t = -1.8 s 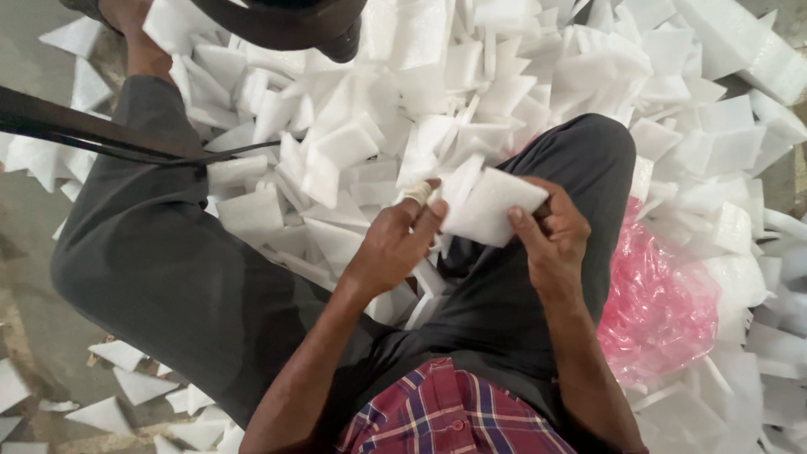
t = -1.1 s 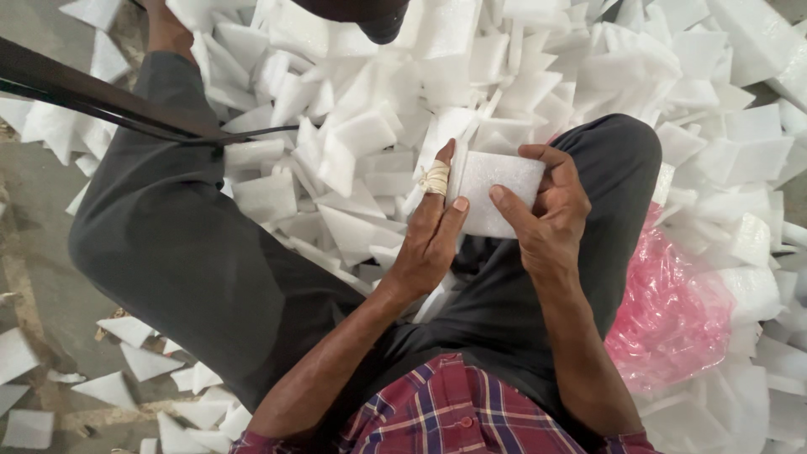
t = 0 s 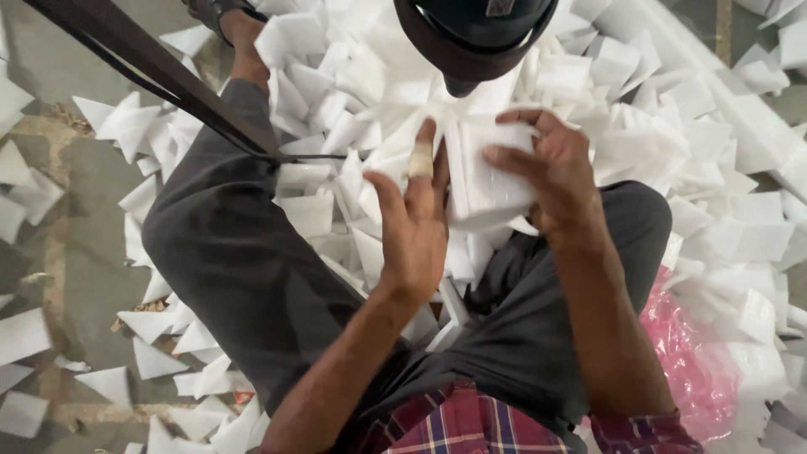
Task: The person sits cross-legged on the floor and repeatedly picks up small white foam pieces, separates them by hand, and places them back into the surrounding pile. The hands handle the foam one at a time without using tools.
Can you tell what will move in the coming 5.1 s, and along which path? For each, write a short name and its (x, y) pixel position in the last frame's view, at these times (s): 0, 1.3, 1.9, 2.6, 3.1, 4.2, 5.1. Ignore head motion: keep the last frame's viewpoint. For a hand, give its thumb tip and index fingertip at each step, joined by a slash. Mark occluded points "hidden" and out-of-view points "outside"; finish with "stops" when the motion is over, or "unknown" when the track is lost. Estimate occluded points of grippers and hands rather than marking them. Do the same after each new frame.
white foam corner piece: (489, 170) (509, 238) (501, 209) (500, 179) (501, 244) (510, 224) (471, 180)
left hand: (367, 175)/(435, 125) (503, 265)/(476, 193) (460, 217)/(449, 167) (470, 178)/(462, 158) (482, 231)/(481, 217) (482, 233)/(481, 205) (425, 159)/(434, 148)
right hand: (491, 155)/(500, 119) (521, 229)/(533, 187) (501, 242)/(517, 201) (501, 198)/(522, 158) (519, 234)/(525, 202) (538, 248)/(549, 212) (502, 173)/(500, 153)

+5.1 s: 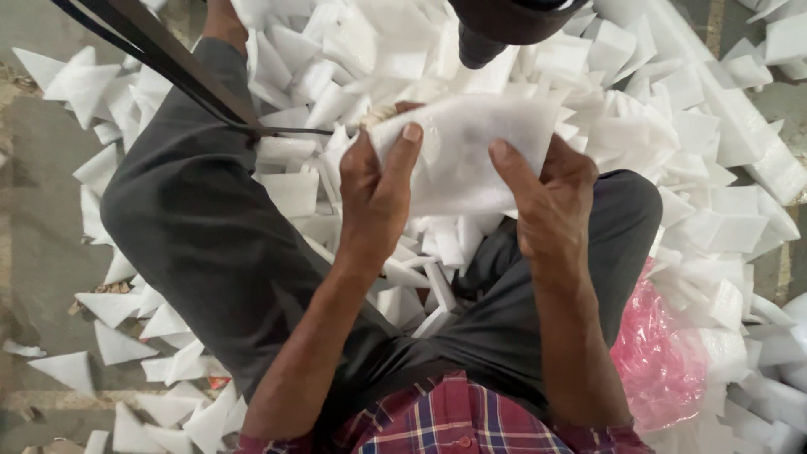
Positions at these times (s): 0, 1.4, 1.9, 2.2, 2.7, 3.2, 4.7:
white foam corner piece: (464, 154) (457, 190) (444, 184) (434, 166) (416, 82) (432, 172) (394, 282)
left hand: (415, 129)/(425, 118) (419, 162)/(429, 146) (417, 169)/(423, 145) (387, 166)/(385, 137) (320, 54)/(308, 19) (393, 194)/(405, 148) (366, 270)/(364, 277)
right hand: (498, 148)/(496, 126) (509, 173)/(472, 166) (467, 201)/(458, 182) (473, 190)/(469, 158) (492, 82)/(513, 37) (453, 212)/(446, 172) (421, 255)/(404, 234)

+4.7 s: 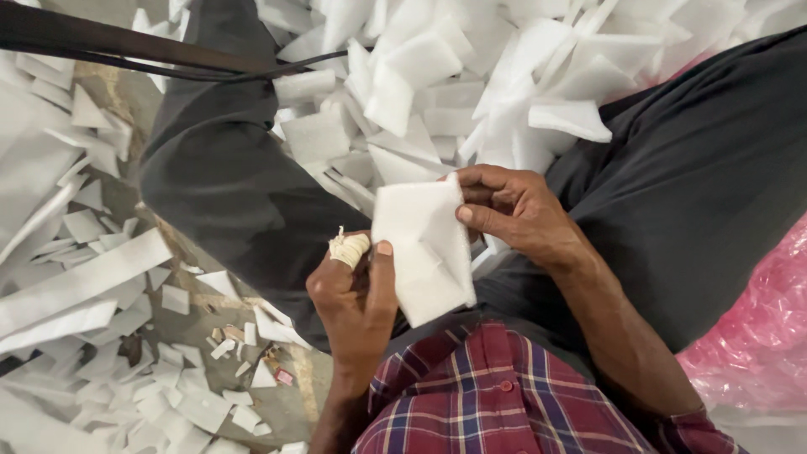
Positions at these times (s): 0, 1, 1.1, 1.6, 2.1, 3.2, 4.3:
white foam corner piece: (425, 248) (426, 197) (415, 162) (418, 92) (454, 155) (492, 40) hidden
left hand: (383, 243)/(384, 249) (368, 193)/(375, 186) (356, 158)/(361, 148) (354, 46)/(355, 116) (426, 112)/(430, 124) (432, 116)/(428, 83) (417, 105)/(406, 102)
right hand: (460, 212)/(444, 185) (462, 155)/(452, 118) (459, 120)/(452, 76) (465, 52)/(461, 1) (492, 128)/(491, 113) (532, 59)/(530, 56) outside

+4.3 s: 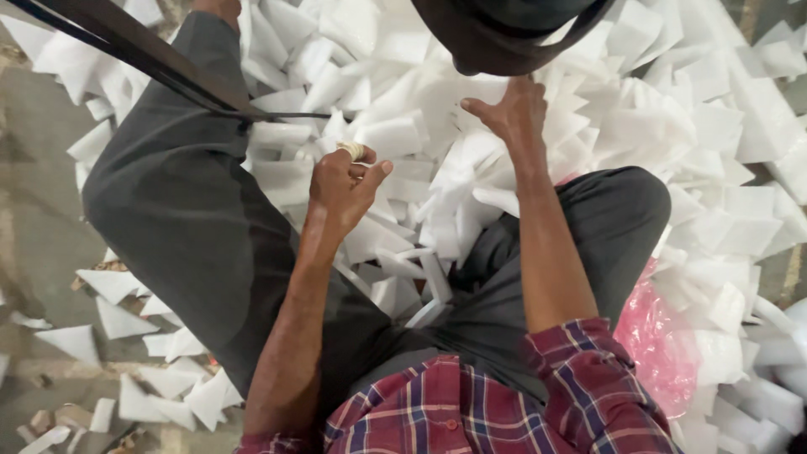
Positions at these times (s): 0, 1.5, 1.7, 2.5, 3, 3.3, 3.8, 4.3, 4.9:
folded white foam strip: hidden (341, 203) (342, 197) (366, 197) (399, 216) (400, 199) (407, 195) (432, 207) (427, 203)
left hand: (387, 167)/(372, 164) (331, 184)/(340, 163) (313, 171)/(350, 161) (339, 172)/(377, 163) (380, 166)/(404, 168) (369, 156)/(406, 163) (395, 170)/(405, 164) (426, 198)/(417, 213) (425, 185)/(421, 182)
right hand: (471, 101)/(511, 65) (577, 195)/(552, 185) (485, 150)/(476, 121) (488, 160)/(487, 153) (480, 165)/(482, 150) (475, 172)/(475, 157) (495, 183)/(492, 171) (468, 201)/(470, 186) (435, 243)/(448, 179)

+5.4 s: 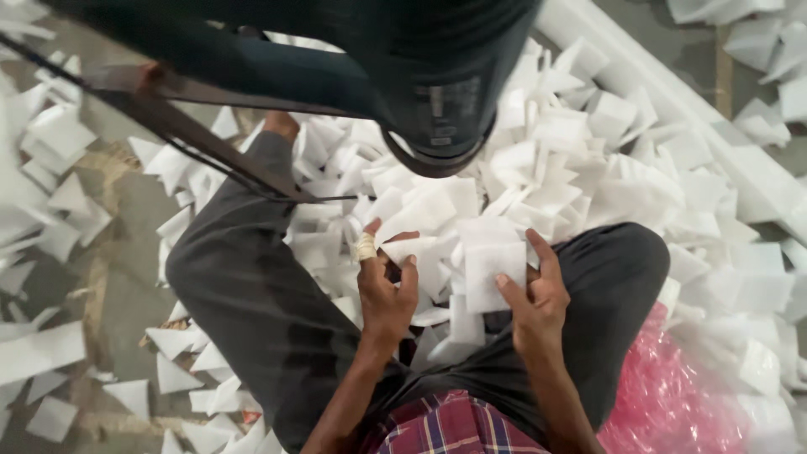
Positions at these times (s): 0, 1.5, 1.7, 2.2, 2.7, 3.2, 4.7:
folded white foam strip: (493, 265) (480, 284) (476, 283) (471, 282) (466, 281) (460, 232) (462, 273)
white foam triangle: (416, 260) (433, 297) (433, 291) (433, 293) (433, 281) (427, 237) hidden
left hand: (409, 260)/(381, 221) (436, 306)/(422, 284) (436, 299)/(426, 265) (443, 308)/(431, 258) (425, 294)/(423, 241) (364, 242)/(419, 191) (385, 299)/(416, 223)
right hand: (501, 278)/(525, 235) (493, 295)/(519, 254) (488, 293)/(518, 253) (475, 292)/(504, 252) (465, 279)/(485, 241) (458, 223)/(475, 189) (481, 290)/(488, 233)

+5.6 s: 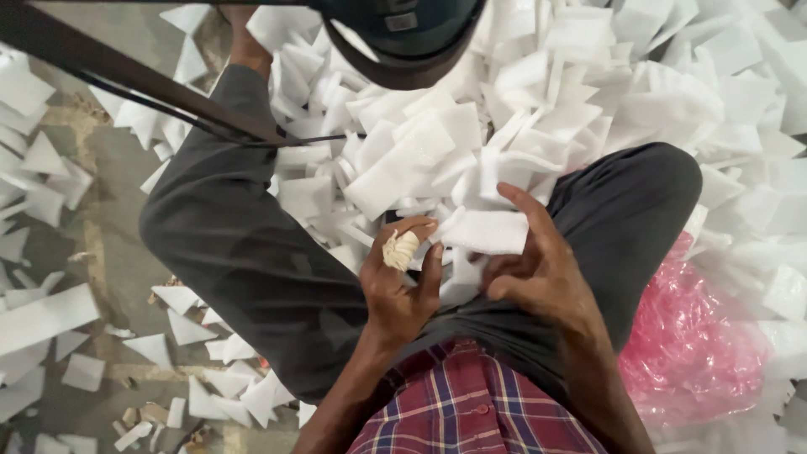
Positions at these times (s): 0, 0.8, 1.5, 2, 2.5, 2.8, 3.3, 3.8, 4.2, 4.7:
folded white foam strip: (484, 235) (481, 224) (466, 165) (472, 243) (473, 258) (473, 264) (461, 251) (486, 226) (477, 240) (470, 249)
white foam triangle: (436, 240) (433, 228) (421, 183) (435, 246) (431, 259) (426, 268) (413, 258) (430, 221) (433, 226) (432, 231)
left hand: (438, 244)/(431, 227) (432, 194)/(425, 179) (424, 115)/(414, 103) (436, 209)/(433, 197) (431, 247)/(426, 219) (424, 253)/(420, 220) (403, 232)/(402, 214) (422, 244)/(407, 196) (439, 256)/(425, 199) (438, 254)/(424, 205)
right hand: (483, 276)/(507, 184) (481, 189)/(481, 174) (464, 118)/(463, 102) (468, 206)/(465, 192) (466, 224)/(461, 213) (470, 229)/(465, 208) (491, 276)/(476, 256) (484, 243)/(502, 202) (478, 227)/(487, 191) (467, 233)/(472, 205)

